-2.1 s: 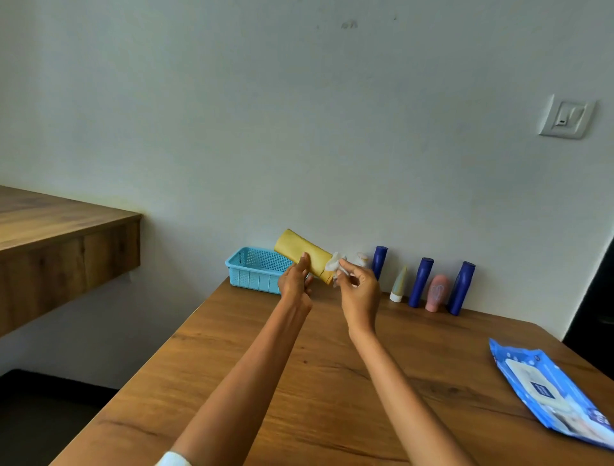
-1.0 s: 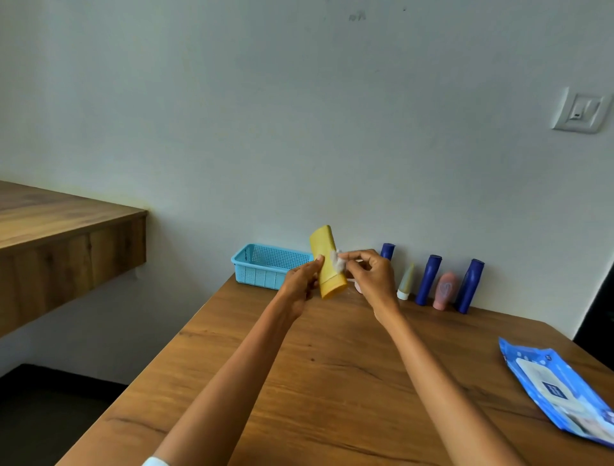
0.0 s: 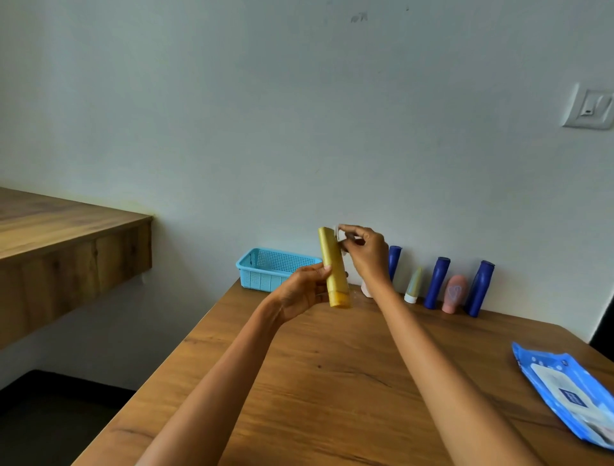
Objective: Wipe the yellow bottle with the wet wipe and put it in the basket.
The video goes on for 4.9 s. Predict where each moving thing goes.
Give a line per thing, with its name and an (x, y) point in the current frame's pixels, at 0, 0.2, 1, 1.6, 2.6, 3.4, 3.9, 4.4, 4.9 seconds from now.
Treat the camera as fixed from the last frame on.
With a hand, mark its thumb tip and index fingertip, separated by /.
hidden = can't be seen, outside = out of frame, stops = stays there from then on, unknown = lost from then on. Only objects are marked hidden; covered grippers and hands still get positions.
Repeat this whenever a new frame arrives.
yellow bottle: (334, 267) (331, 262) (318, 272) (308, 279) (265, 230) (269, 245) stops
white wet wipe: (339, 234) (329, 238) (342, 307) (336, 352) (331, 345) stops
left hand: (337, 270)/(343, 269) (336, 263)/(345, 264) (317, 273)/(327, 274) (307, 281)/(316, 280) (246, 228)/(252, 225) (261, 221)/(262, 235) (262, 223)/(261, 239) (261, 222)/(257, 234) (257, 220)/(252, 230)
right hand: (344, 237)/(342, 225) (333, 238)/(331, 230) (340, 304)/(334, 298) (330, 336)/(338, 351) (264, 244)/(271, 240) (273, 257)/(273, 251) (274, 259)/(277, 255) (271, 258)/(276, 253) (267, 255)/(277, 254)

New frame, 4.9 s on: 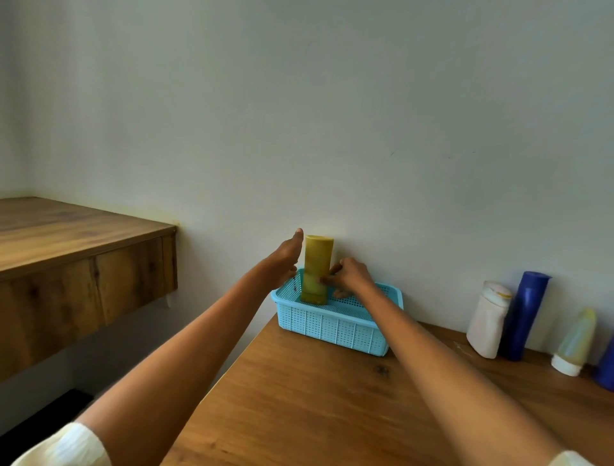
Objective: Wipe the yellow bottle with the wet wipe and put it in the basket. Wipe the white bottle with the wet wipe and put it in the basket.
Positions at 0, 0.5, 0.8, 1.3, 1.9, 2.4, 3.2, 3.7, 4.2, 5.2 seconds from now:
white wet wipe: outside outside outside outside outside outside outside outside (456, 368) (410, 400)
white bottle: (488, 319) (488, 319) (488, 319) (494, 318) (477, 317) (451, 366) (432, 371) (408, 365) (400, 344) (391, 349)
dark blue bottle: (523, 316) (523, 316) (523, 316) (523, 316) (528, 314) (542, 391) (554, 398) outside stops
left hand: (301, 230)/(295, 244) (304, 220)/(303, 233) (418, 291)/(422, 283) (516, 338)/(468, 300) (500, 332)/(466, 298) (480, 398)/(448, 347) (458, 398)/(432, 346) (422, 375)/(418, 354) (417, 343)/(424, 334) (403, 364)/(416, 349)
right hand: (315, 281)/(330, 279) (328, 277)/(350, 263) (436, 296)/(444, 302) (516, 327)/(535, 316) (512, 317)/(529, 314) (519, 391)/(528, 380) (498, 392)/(534, 374) outside (452, 360)/(451, 349) (398, 387)/(406, 364)

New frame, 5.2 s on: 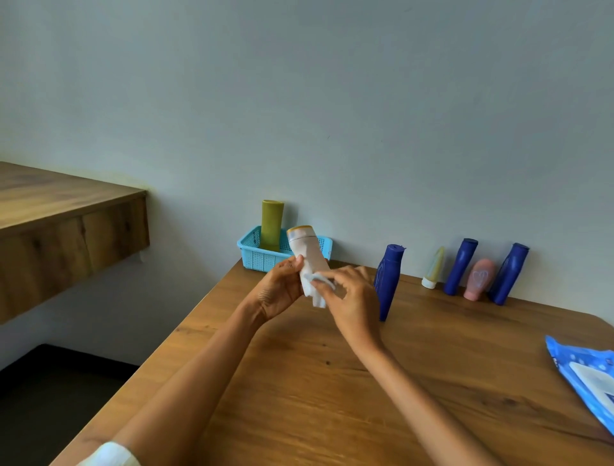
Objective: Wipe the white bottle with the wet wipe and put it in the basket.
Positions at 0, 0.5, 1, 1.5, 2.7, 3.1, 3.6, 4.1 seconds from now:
white wet wipe: (319, 286) (327, 258) (325, 251) (309, 274) (304, 274) (316, 291) (336, 285) (329, 278)
white bottle: (309, 260) (316, 270) (315, 268) (309, 279) (300, 266) (312, 267) stops
left hand: (312, 263)/(323, 261) (319, 269)/(335, 269) (318, 270)/(334, 270) (313, 283)/(327, 279) (300, 273)/(319, 264) (313, 269)/(328, 267) (317, 266)/(332, 265) (325, 260)/(322, 275)
right hand: (313, 281)/(320, 272) (324, 252)/(332, 251) (319, 250)/(325, 242) (306, 272)/(309, 261) (304, 278)/(306, 265) (314, 281)/(320, 274) (330, 276)/(335, 274) (308, 282)/(329, 265)

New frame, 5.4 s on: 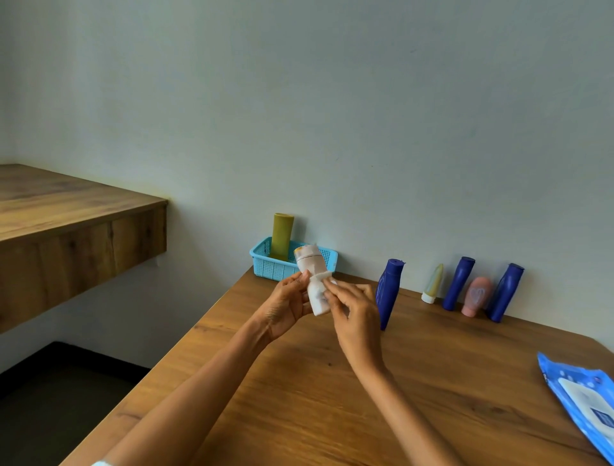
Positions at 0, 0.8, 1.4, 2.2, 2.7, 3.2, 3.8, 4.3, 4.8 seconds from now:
white wet wipe: (321, 286) (322, 275) (321, 292) (314, 309) (318, 307) (341, 285) (342, 284) (338, 308) (335, 271)
white bottle: (316, 279) (320, 292) (314, 299) (311, 286) (308, 283) (322, 286) (331, 302) (311, 298) (324, 284)
left hand: (317, 275)/(327, 276) (322, 287)/(331, 287) (312, 293)/(323, 295) (311, 280)/(321, 284) (306, 276)/(316, 283) (315, 276)/(326, 289) (325, 295)/(331, 301) (311, 292)/(313, 296) (314, 276)/(323, 280)
right hand: (325, 296)/(328, 277) (326, 283)/(330, 266) (317, 291)/(317, 274) (314, 304)/(315, 289) (321, 301)/(320, 291) (335, 286)/(342, 273) (337, 276)/(339, 268) (333, 308)/(334, 300) (336, 272)/(340, 264)

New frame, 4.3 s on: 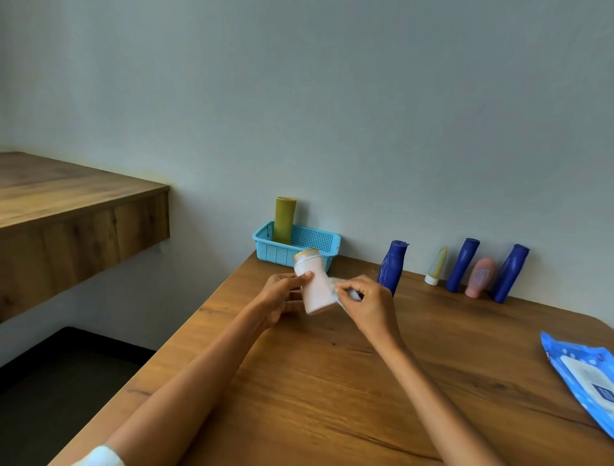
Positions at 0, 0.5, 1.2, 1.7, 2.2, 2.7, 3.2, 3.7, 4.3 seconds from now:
white wet wipe: (342, 289) (338, 252) (322, 271) (313, 279) (323, 277) (328, 284) (349, 242) (329, 312) (335, 323)
white bottle: (315, 281) (327, 266) (319, 268) (312, 261) (310, 260) (308, 250) (334, 272) (305, 266) (306, 254)
left hand: (314, 274)/(316, 279) (317, 258)/(326, 262) (316, 264)/(326, 258) (308, 257)/(318, 255) (309, 254)/(310, 250) (311, 245)/(292, 237) (336, 267)/(335, 249) (303, 262)/(305, 250) (307, 255)/(302, 243)
right hand: (336, 290)/(337, 282) (339, 254)/(343, 246) (324, 276)/(322, 261) (316, 280)/(314, 265) (328, 276)/(326, 266) (333, 271)/(336, 263) (354, 238)/(351, 232) (321, 296)/(318, 293) (302, 270)/(313, 249)

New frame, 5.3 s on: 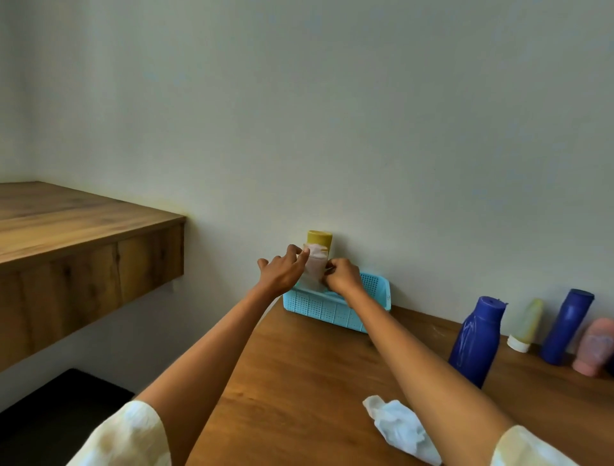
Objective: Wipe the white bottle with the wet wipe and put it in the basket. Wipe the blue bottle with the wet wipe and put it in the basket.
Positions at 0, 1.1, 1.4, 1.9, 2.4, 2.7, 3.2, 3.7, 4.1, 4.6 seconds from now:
white wet wipe: (401, 429) (401, 429) (420, 422) (491, 396) (473, 352) (437, 344) (440, 312) (428, 291) (426, 296) (411, 281)
dark blue bottle: (477, 343) (477, 343) (477, 343) (464, 335) (437, 322) (410, 318) (421, 305) (418, 301) (412, 309) (405, 307)
left hand: (304, 247)/(299, 252) (366, 315)/(366, 302) (454, 355)/(429, 319) (488, 348)/(450, 325) (430, 314)/(445, 324) (402, 309)/(420, 320) (410, 296)/(426, 303) (406, 292)/(428, 298) (399, 299)/(417, 306) (394, 297)/(413, 302)
right hand: (325, 278)/(321, 273) (380, 377)/(383, 367) (437, 433)/(426, 410) (498, 400)/(492, 400) (470, 353)/(470, 346) (441, 360)/(436, 348) (440, 312)/(442, 309) (431, 301)/(430, 289) (426, 305)/(429, 296) (411, 294)/(412, 283)

